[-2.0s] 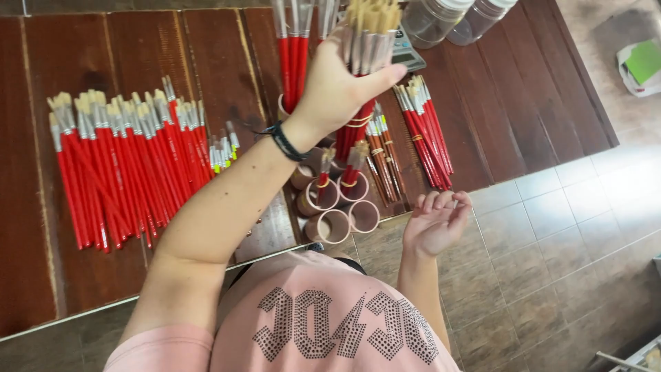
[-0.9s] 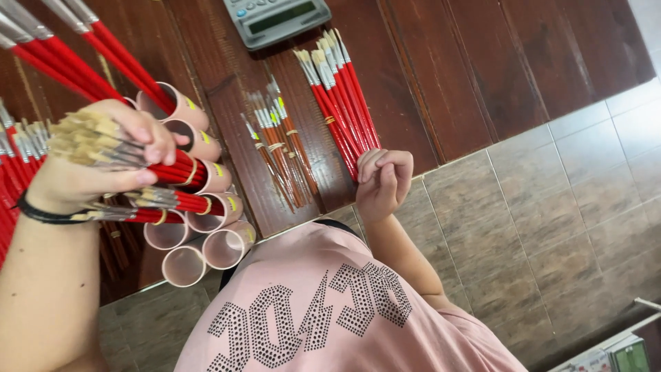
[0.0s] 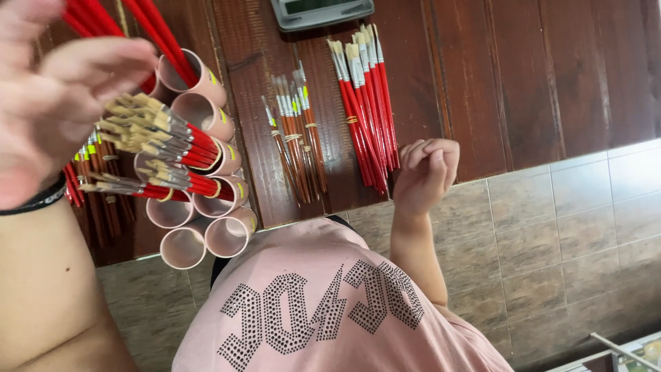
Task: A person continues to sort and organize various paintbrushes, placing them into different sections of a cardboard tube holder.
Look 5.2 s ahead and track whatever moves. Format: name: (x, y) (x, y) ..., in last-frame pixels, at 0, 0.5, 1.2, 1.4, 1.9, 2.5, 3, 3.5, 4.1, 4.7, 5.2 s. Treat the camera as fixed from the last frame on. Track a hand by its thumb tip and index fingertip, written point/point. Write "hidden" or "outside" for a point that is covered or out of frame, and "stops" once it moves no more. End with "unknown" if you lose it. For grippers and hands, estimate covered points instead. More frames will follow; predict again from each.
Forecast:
red flat paintbrush: hidden hidden hidden hidden hidden (329, 128) (283, 162) (113, 281) (22, 309) (72, 331) (393, 154)
left hand: (16, 189)/(107, 107) (75, 243)/(39, 175) (89, 230)/(93, 228) (79, 233)/(82, 235) (64, 239)/(66, 238) (92, 236)/(94, 232) (128, 254)/(130, 241) (127, 297)/(120, 271) outside (48, 355)/(41, 341) (141, 243)/(121, 219)
right hand: (437, 151)/(428, 154) (370, 139)/(375, 124) (350, 139)/(368, 122) (348, 131)/(361, 126) (367, 127)/(374, 126) (325, 162)/(314, 157) (295, 206)/(285, 196) (159, 294)/(152, 289) (85, 325)/(85, 310) (85, 338)/(95, 322) (380, 156)/(387, 135)

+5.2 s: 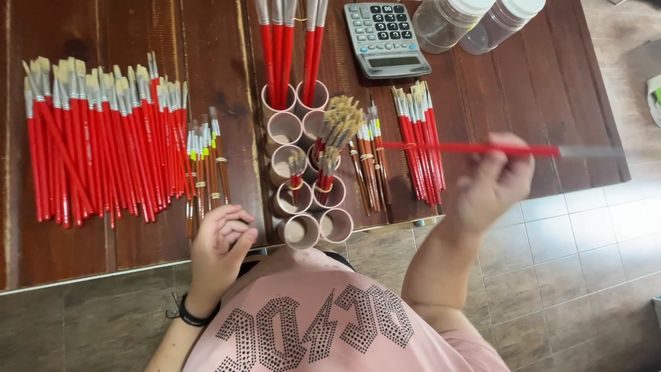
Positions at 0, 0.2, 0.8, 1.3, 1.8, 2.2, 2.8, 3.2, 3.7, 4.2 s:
red flat paintbrush: (501, 150) (398, 78) (318, 84) stops
red flat paintbrush: hidden hidden hidden hidden (443, 130) (432, 142) (384, 87) (325, 83) stops
left hand: (251, 230)/(237, 207) (252, 229)/(237, 208) (250, 221)/(239, 208) (254, 197)/(246, 187) (252, 199)/(244, 188) (250, 200)/(238, 188) (250, 201)/(238, 187) (252, 202)/(240, 187) (256, 199)/(242, 184) (257, 199)/(244, 184)
right hand: (504, 146)/(495, 138) (386, 87)/(378, 79) (385, 100)/(378, 86) (425, 139)/(430, 131) (448, 126)/(449, 111) (439, 140)/(434, 119) (383, 94)/(387, 75) (366, 107)/(369, 87) (419, 138)/(431, 125) (435, 126)/(434, 111)

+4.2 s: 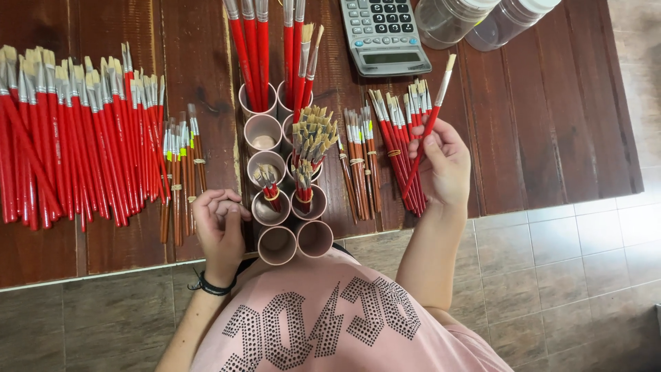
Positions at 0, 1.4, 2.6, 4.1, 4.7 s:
red flat paintbrush: (429, 128) (317, 87) stops
red flat paintbrush: hidden hidden (425, 140) (321, 85) (321, 85)
right hand: (426, 135)/(426, 118) (385, 133)/(382, 122) (418, 152)/(413, 145) (399, 156)/(404, 148) (419, 151)/(423, 136)

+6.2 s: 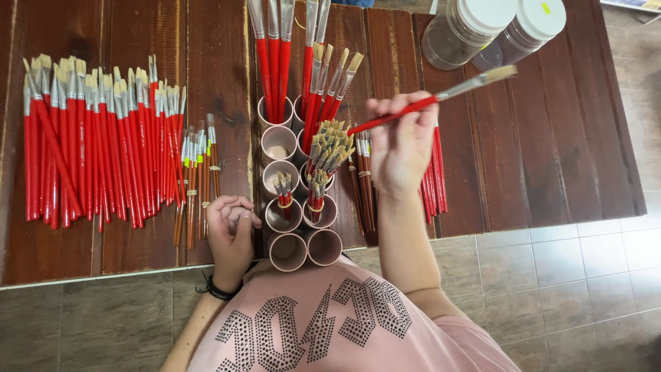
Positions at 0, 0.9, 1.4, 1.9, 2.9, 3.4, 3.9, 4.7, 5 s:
red flat paintbrush: (426, 102) (338, 115) (339, 112) (339, 112) (339, 112) hidden hidden hidden hidden
red flat paintbrush: hidden hidden hidden (420, 149) (445, 115) (337, 121) (333, 112) stops
right hand: (416, 110)/(412, 95) (330, 132)/(333, 121) (405, 162)/(415, 156) (419, 153)/(431, 133) (448, 119)/(442, 109) (325, 134)/(335, 119) (416, 158)/(427, 152) (427, 161)/(430, 152) (427, 157)/(420, 141)

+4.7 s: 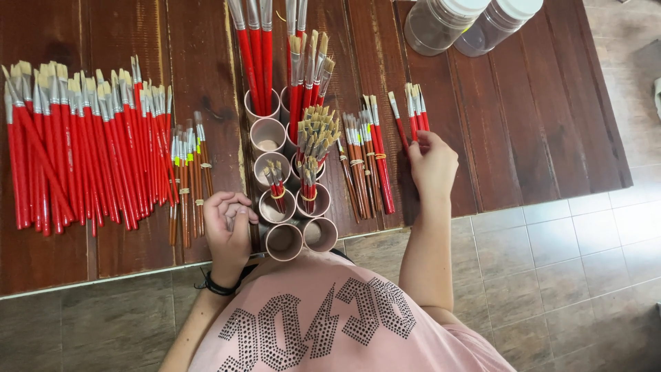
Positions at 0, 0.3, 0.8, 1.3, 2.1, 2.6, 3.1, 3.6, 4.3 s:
red flat paintbrush: (416, 136) (408, 129) (453, 77) (326, 100) stops
red flat paintbrush: (405, 143) (405, 143) (405, 143) (405, 143) (401, 137) (401, 127) (424, 101) (332, 105) (332, 105)
right hand: (416, 146)/(418, 136) (414, 140)/(407, 125) (426, 97)/(437, 67) (322, 118)/(324, 101) (400, 156)/(402, 147) (398, 150)/(394, 138) (368, 117)/(379, 106) (348, 137)/(349, 128) (397, 154)/(403, 139)

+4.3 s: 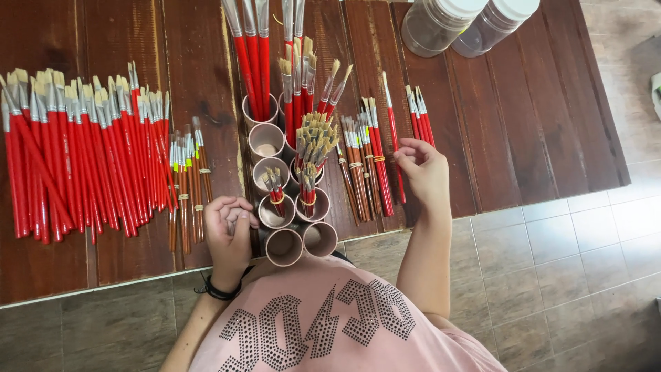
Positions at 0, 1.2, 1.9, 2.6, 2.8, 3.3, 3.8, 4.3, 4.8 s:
red flat paintbrush: (395, 138) (334, 107) (329, 103) (316, 106) stops
red flat paintbrush: hidden (418, 140) (418, 140) (418, 140) (418, 140) (418, 140) (418, 140) (419, 142) (444, 104)
right hand: (395, 157)/(400, 142) (315, 139)/(324, 120) (326, 113)/(329, 102) (411, 148)/(417, 140) (419, 166)/(425, 157) (420, 167)/(430, 158) (418, 158)/(425, 150) (413, 156)/(424, 150) (417, 129)/(418, 124)

